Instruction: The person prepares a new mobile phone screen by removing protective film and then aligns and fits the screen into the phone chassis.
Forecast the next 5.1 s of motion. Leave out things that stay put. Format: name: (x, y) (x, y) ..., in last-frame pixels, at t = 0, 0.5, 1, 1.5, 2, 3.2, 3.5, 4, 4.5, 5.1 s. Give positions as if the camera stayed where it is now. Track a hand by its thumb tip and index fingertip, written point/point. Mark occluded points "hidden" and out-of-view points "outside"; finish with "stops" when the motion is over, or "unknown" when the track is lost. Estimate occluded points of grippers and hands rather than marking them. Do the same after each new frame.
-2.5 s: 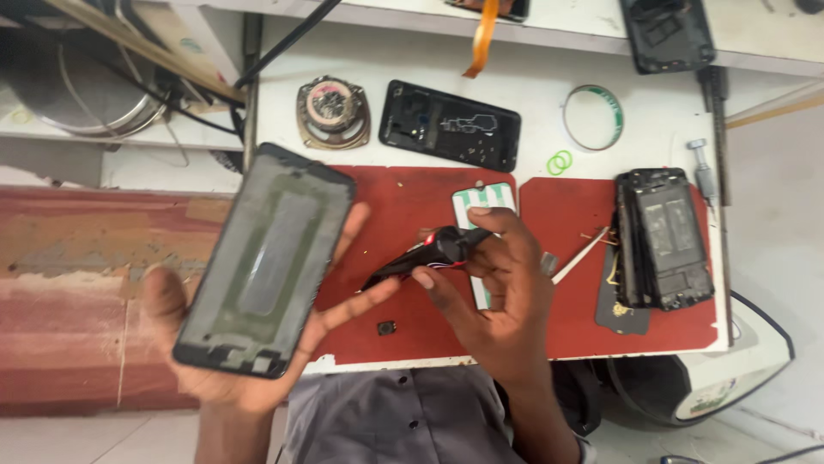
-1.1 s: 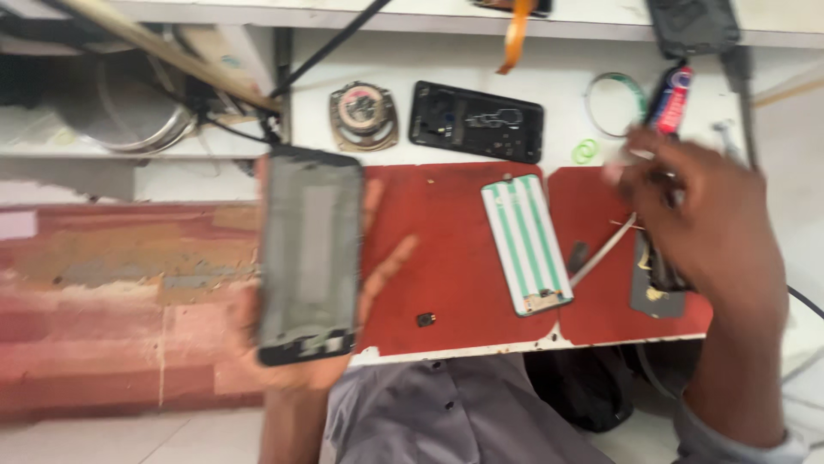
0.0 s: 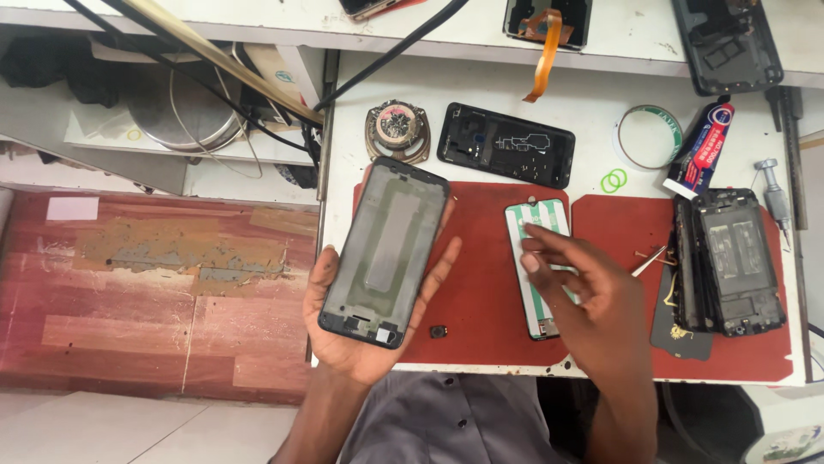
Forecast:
grey phone chassis with black rim: (385, 253) (434, 287) (421, 279) (405, 274) (401, 267) (384, 242) (374, 245) stops
green striped replacement screen: (543, 258) (543, 258) (543, 258) (543, 258) (543, 258) (543, 258) (543, 258) (541, 256) (555, 261) (538, 285)
white adhesive backing strip: hidden hidden hidden hidden hidden (556, 248) (556, 248) (562, 243) (579, 247) (572, 258)
left hand: (323, 246)/(407, 203) (385, 274)/(457, 263) (365, 252)/(420, 248) (333, 237)/(402, 219) (310, 234)/(373, 210) (314, 221)/(326, 176) (297, 230)/(313, 179) (268, 224)/(289, 176) (291, 260)/(265, 225) (556, 270)/(572, 236)
right hand: (526, 261)/(529, 229) (549, 224)/(483, 233) (529, 217)/(480, 239) (501, 215)/(460, 230) (484, 229)/(445, 224) (436, 271)/(449, 247) (436, 278)/(453, 244) (518, 266)/(569, 216) (523, 274)/(588, 209) (556, 283)/(559, 247)

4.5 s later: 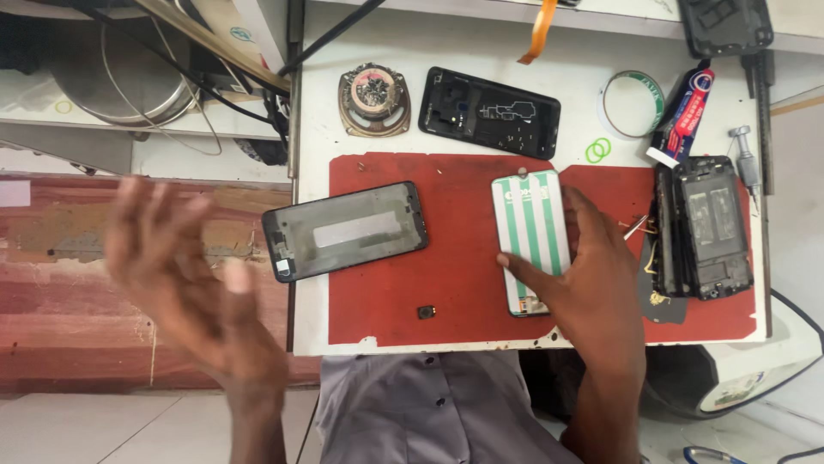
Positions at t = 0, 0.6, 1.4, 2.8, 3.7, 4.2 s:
green striped replacement screen: (533, 242) (519, 273) (525, 290) (503, 250) (569, 288) (603, 288)
white adhesive backing strip: (558, 226) (551, 240) hidden (516, 230) (562, 278) (594, 277)
left hand: (243, 257)/(209, 218) (535, 254)/(550, 215) (537, 259)/(541, 197) (448, 195)/(469, 136) (513, 235)/(524, 191) (565, 257)/(576, 200)
right hand: (500, 255)/(565, 184) (534, 265)/(537, 227) (546, 233)/(553, 221) unknown

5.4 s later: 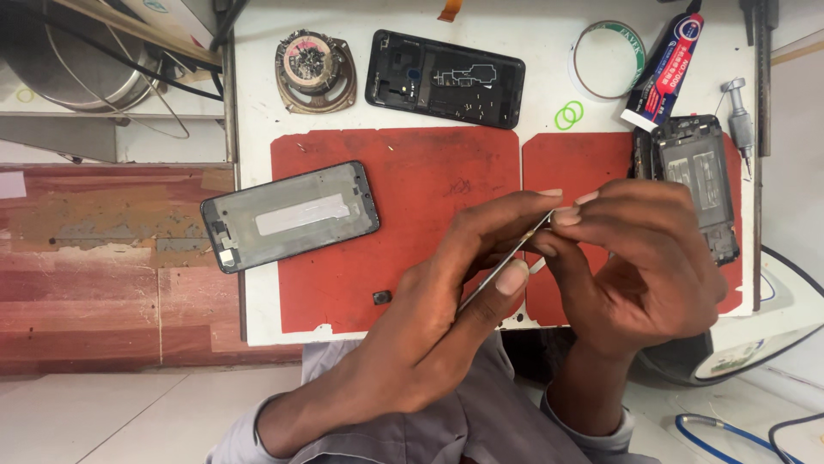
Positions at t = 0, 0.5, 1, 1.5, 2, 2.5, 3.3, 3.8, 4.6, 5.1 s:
green striped replacement screen: (507, 262) (530, 286) (526, 292) (522, 282) (519, 273) (518, 269) (525, 279) (520, 275) (479, 213) (443, 200)
white adhesive backing strip: hidden hidden hidden hidden hidden hidden hidden hidden (523, 213) (614, 291)
left hand: (514, 268)/(533, 197) (514, 301)/(554, 227) (538, 283)/(570, 213) (534, 270)/(569, 208) (535, 257)/(560, 199) (541, 263)/(564, 197) (537, 269)/(568, 207) (534, 267)/(560, 205) (481, 233)/(485, 140) (400, 154)/(417, 87)
right hand: (530, 222)/(573, 214) (574, 236)/(585, 231) (579, 261)/(578, 254) (565, 251)/(573, 233) (558, 243)/(572, 224) (558, 235)/(567, 227) (563, 240)/(578, 223) (559, 234)/(551, 223) (551, 234)/(545, 228) (696, 328)/(700, 310)

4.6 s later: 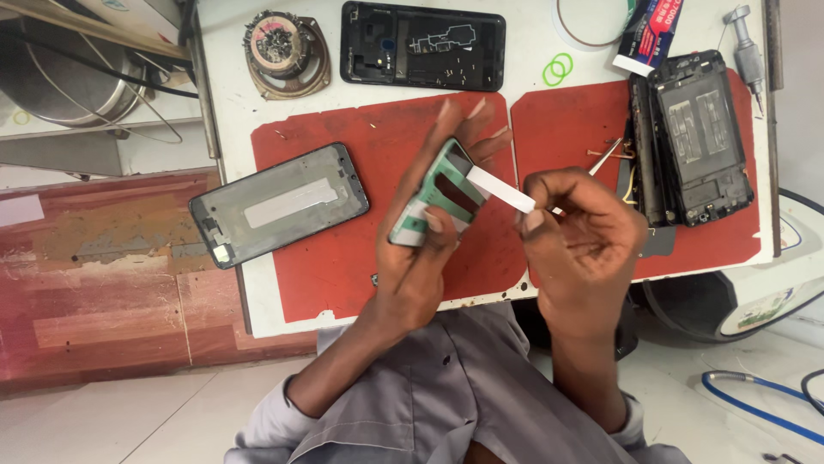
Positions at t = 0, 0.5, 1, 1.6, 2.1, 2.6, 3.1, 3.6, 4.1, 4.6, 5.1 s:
green striped replacement screen: (440, 196) (411, 185) (401, 175) (400, 184) (417, 219) (411, 235) (421, 223) (424, 218) (419, 226) (434, 229) (435, 232)
white adhesive backing strip: (501, 189) (616, 262) hidden hidden hidden hidden hidden hidden hidden hidden hidden
left hand: (439, 217)/(443, 116) (356, 142)/(371, 68) (373, 145)/(366, 70) (379, 155)/(368, 79) (321, 191)/(432, 108) (281, 271)/(460, 128) (324, 292)/(469, 155) (342, 279)/(465, 147) (355, 287)/(470, 150) (388, 284)/(481, 151) (404, 290)/(486, 148)
right hand: (530, 209)/(526, 204) (705, 293)/(709, 273) (807, 250)/outside (758, 189)/(781, 221) (715, 216)/(745, 203) (402, 227)/(438, 208) (416, 231)/(452, 204) (427, 203)/(453, 200) (422, 218)/(457, 211) (451, 207)/(477, 216) (444, 215)/(469, 214)

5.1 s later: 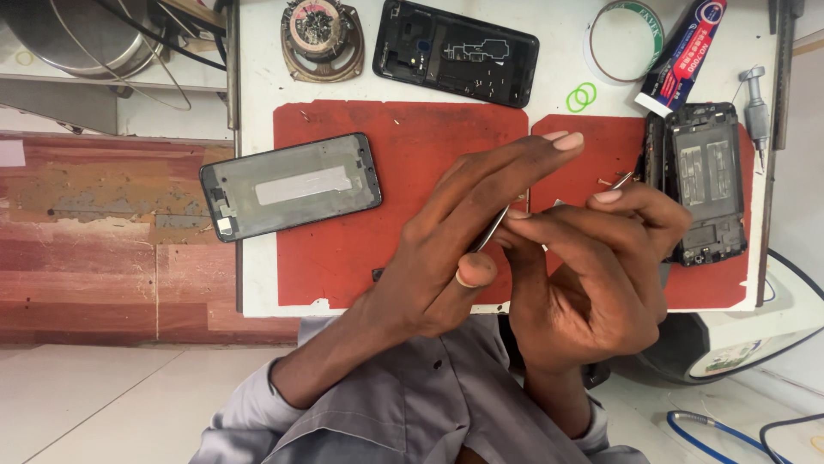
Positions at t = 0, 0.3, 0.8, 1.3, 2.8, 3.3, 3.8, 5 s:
green striped replacement screen: (492, 229) (489, 230) (492, 223) (484, 213) (432, 197) (425, 201) (452, 199) (472, 231)
left hand: (480, 277)/(553, 156) (478, 271)/(555, 160) (480, 259)/(552, 154) (463, 251)/(536, 150) (351, 103)/(436, 73) (345, 125)/(411, 95) (385, 140)/(465, 104) (447, 248)/(535, 193)
right hand: (493, 216)/(523, 217) (500, 212)/(521, 217) (521, 188)/(524, 209) (488, 206)/(522, 193) unknown

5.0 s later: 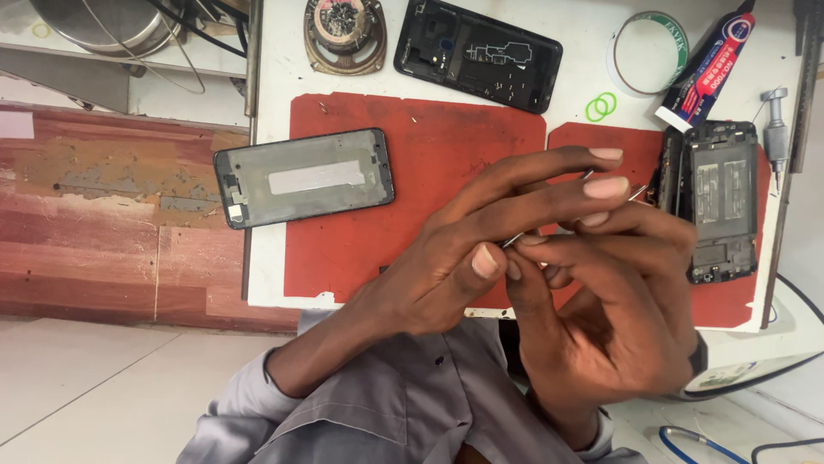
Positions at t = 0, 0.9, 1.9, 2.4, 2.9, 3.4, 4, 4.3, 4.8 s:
green striped replacement screen: (512, 240) (506, 201) (500, 205) (493, 211) (509, 226) (505, 210) (503, 220) (498, 215) (514, 216)
left hand: (492, 256)/(579, 207) (492, 227)/(555, 163) (477, 226)/(547, 159) (472, 228)/(544, 158) (470, 247)/(563, 184) (478, 233)/(556, 168) (469, 227)/(554, 143) (450, 237)/(548, 143) (480, 234)/(554, 148)
right hand: (505, 240)/(540, 240) (502, 203)/(525, 205) (490, 213)/(519, 211) (490, 208)/(515, 212) (512, 221)/(538, 227) (506, 207)/(533, 213) (507, 215)/(529, 213) (509, 213)/(531, 210) (516, 210)/(537, 215)

